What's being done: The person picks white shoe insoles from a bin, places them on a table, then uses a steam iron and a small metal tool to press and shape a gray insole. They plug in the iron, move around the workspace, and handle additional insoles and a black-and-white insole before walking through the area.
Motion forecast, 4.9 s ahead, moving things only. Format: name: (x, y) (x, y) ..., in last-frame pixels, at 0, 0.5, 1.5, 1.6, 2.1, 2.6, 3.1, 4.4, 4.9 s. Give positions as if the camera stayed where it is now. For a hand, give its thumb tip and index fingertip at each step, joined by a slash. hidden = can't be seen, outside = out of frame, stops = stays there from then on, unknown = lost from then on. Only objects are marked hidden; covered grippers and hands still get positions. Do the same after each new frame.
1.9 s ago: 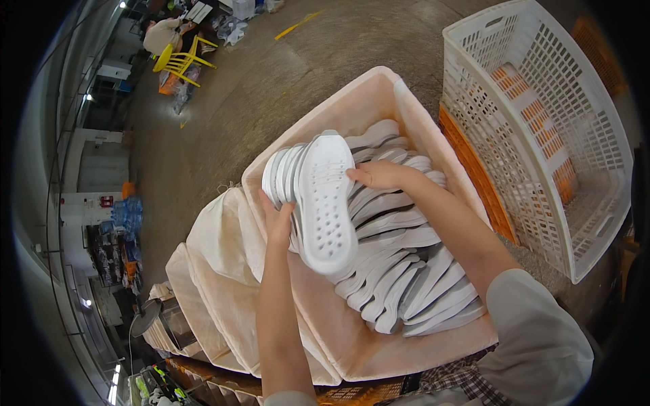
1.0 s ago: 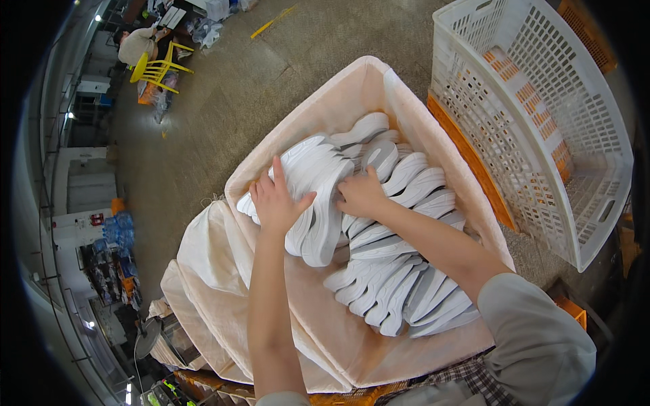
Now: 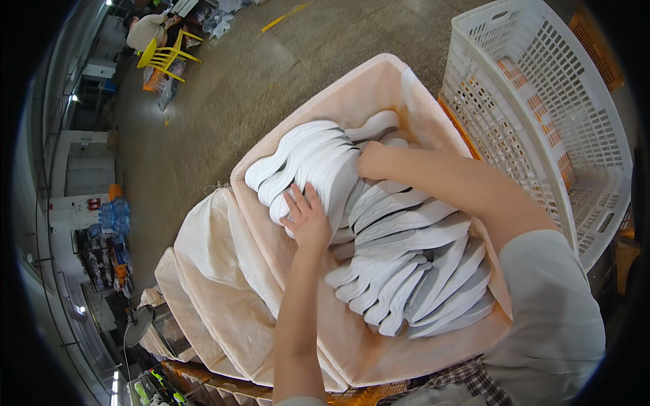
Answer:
stack of white soles: (308, 167) (305, 170) (306, 172) (312, 169) (319, 174) (323, 191) stops
left hand: (321, 218)/(307, 186) (322, 216)/(315, 187) (320, 206)/(294, 186) (305, 179)/(277, 162) (314, 171)/(286, 159) (356, 381)/(336, 369) outside outside outside
right hand: (373, 178)/(371, 176) (389, 173)/(373, 171) (396, 153)/(385, 151) (398, 153)/(385, 148) (321, 177)/(312, 145) (363, 256)/(337, 235) (372, 263)/(357, 248) (439, 370)/(442, 365) (422, 400)/(421, 393)

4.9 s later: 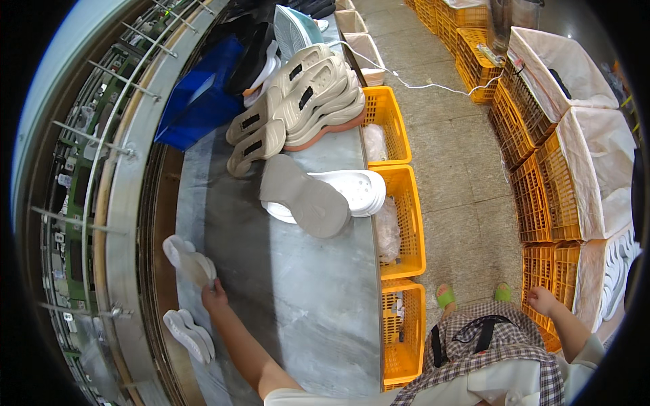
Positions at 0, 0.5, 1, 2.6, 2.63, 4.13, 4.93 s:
pair of white soles: (190, 261) (377, 345) (595, 301) (596, 303) (596, 305) (594, 314) (535, 386)
left hand: (201, 283)/(204, 280) (393, 400)/(361, 359) (507, 281)/(495, 265) (515, 278)/(515, 253) (512, 278)/(512, 254) (525, 291)/(527, 275) (469, 356)/(510, 301)
right hand: (530, 301)/(530, 298) (443, 327)/(421, 282) (554, 267)/(519, 265) (561, 287)/(538, 267) (561, 294)/(540, 271) (575, 306)/(565, 282) (601, 256)/(570, 251)

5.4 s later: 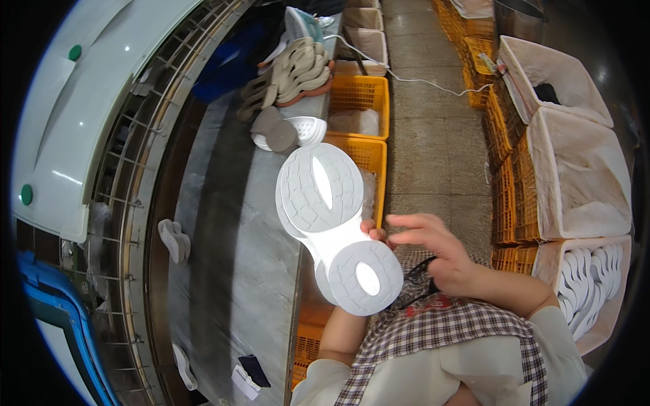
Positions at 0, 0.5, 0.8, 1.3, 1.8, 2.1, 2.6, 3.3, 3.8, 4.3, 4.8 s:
pair of white soles: (335, 228) (289, 249) (262, 228) (262, 208) (268, 204) stops
pair of white soles: (174, 241) (174, 241) (174, 241) (174, 241) (174, 241) (176, 231) (187, 128) (461, 206) (453, 225) (455, 197) (450, 190)
left hand: (338, 235)/(362, 224) (294, 257)/(322, 230) (267, 222)/(280, 214) (261, 207)/(266, 213) (191, 266)/(183, 271) (194, 260)/(182, 257) (225, 250)/(227, 227) (437, 192)/(441, 189) (432, 211)/(443, 213) (434, 199)/(434, 178) (435, 201)/(434, 178)
right hand: (420, 261)/(397, 239) (419, 242)/(413, 237) (434, 237)/(429, 233) (408, 244)/(403, 241) (395, 259)/(394, 241) (393, 265)/(393, 257) (359, 222)/(359, 195) (483, 200)/(449, 202) (484, 210)/(456, 218) (486, 210)/(462, 196) (480, 228)/(464, 195)

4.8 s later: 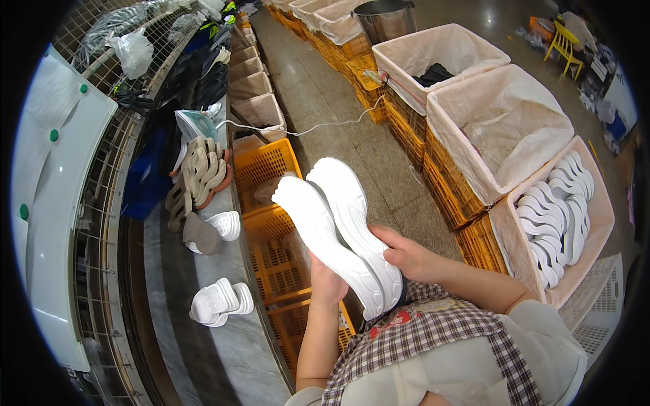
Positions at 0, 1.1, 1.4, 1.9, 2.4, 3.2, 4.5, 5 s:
pair of white soles: (342, 235) (340, 240) (336, 245) (284, 277) (304, 264) (254, 345) (224, 342) (224, 342)
left hand: (342, 246)/(335, 225) (333, 244)/(319, 224) (331, 244)/(330, 227) (283, 267)/(311, 253) (299, 258)/(315, 236) (247, 347)/(260, 309) (282, 306)/(260, 295) (385, 302)/(371, 292)
right hand: (385, 254)/(364, 229) (383, 255)/(366, 239) (379, 270)/(363, 242) (427, 200)/(389, 205) (373, 263)/(350, 240) (351, 279)/(346, 282) (420, 246)/(409, 237) (435, 244)/(455, 249)

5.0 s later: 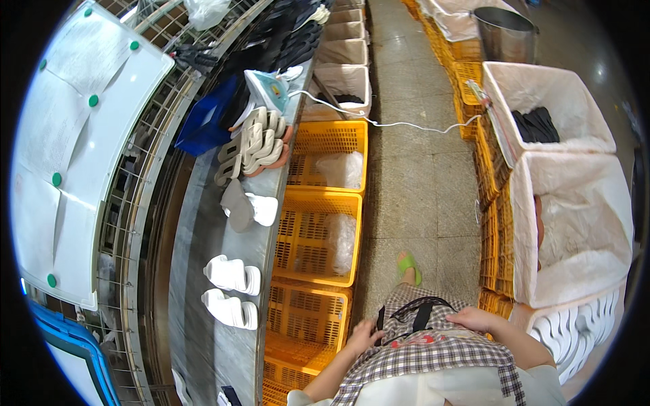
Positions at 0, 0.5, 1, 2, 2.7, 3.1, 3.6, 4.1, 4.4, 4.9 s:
gray insole: (238, 205) (232, 195) (237, 215) (233, 144) (243, 119) (252, 107) (259, 109) (260, 113) (236, 117) (229, 113)
pair of black soles: (238, 105) (238, 105) (238, 105) (238, 105) (239, 104) (238, 109) (235, 108) (245, 82) (251, 68) (253, 62)
left hand: (381, 333)/(375, 317) (254, 209)/(229, 203) (248, 226)/(226, 228) (255, 173)/(244, 187) (263, 149)/(252, 170) (269, 133)/(259, 157) (279, 129)/(268, 156) (278, 132)/(268, 160) (259, 131)/(243, 160) (239, 173)/(239, 186)
right hand: (448, 318)/(462, 332) (391, 198)/(393, 199) (310, 140)/(308, 132) (280, 134)/(273, 125) (242, 86)/(247, 87) (239, 92)/(242, 93) (237, 91)/(238, 97) (223, 71)/(224, 77) (230, 67)/(230, 74) (254, 53)/(254, 60)

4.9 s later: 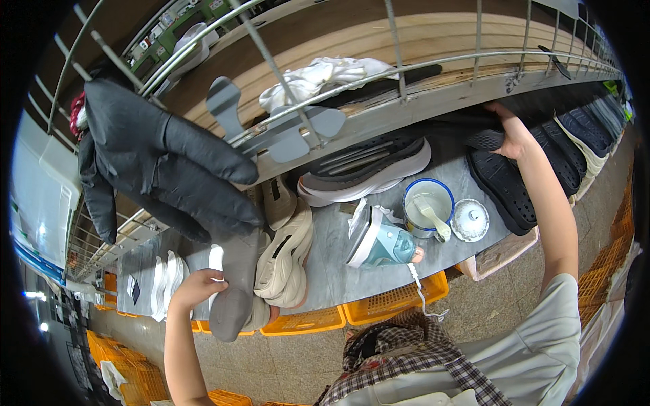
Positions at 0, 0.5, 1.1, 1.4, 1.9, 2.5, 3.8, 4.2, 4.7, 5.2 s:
gray insole: (234, 279) (251, 300) (251, 300) (251, 300) (251, 300) (251, 300) (213, 327) (227, 372) (238, 365) (235, 372)
pair of black soles: (457, 132) (507, 144) (514, 155) (440, 140) (370, 151) (352, 164) stops
small pen-like metal tool: hidden hidden hidden (287, 195) (260, 264) (282, 335) (423, 249) (420, 257) (404, 311) (393, 324)
teal and white steam iron: (382, 240) (382, 240) (382, 240) (382, 240) (382, 240) (382, 240) (382, 240) (376, 247) (326, 306) (316, 318)
left hand: (225, 284)/(223, 279) (327, 167)/(329, 160) (325, 162)/(322, 158) (284, 190)/(286, 188) (263, 301)/(265, 294) (284, 363)/(287, 353) (210, 323)/(204, 298) (251, 366)/(231, 341) (268, 368)/(235, 346) (273, 371)/(238, 351)
right hand: (485, 103)/(472, 110) (546, 141)/(531, 149) (555, 157)/(538, 164) (485, 113)/(471, 118) (409, 94)/(407, 88) (472, 116)/(469, 116) (403, 257)/(414, 241) (404, 256)/(408, 245) (379, 305)/(396, 274) (369, 310)/(385, 287)

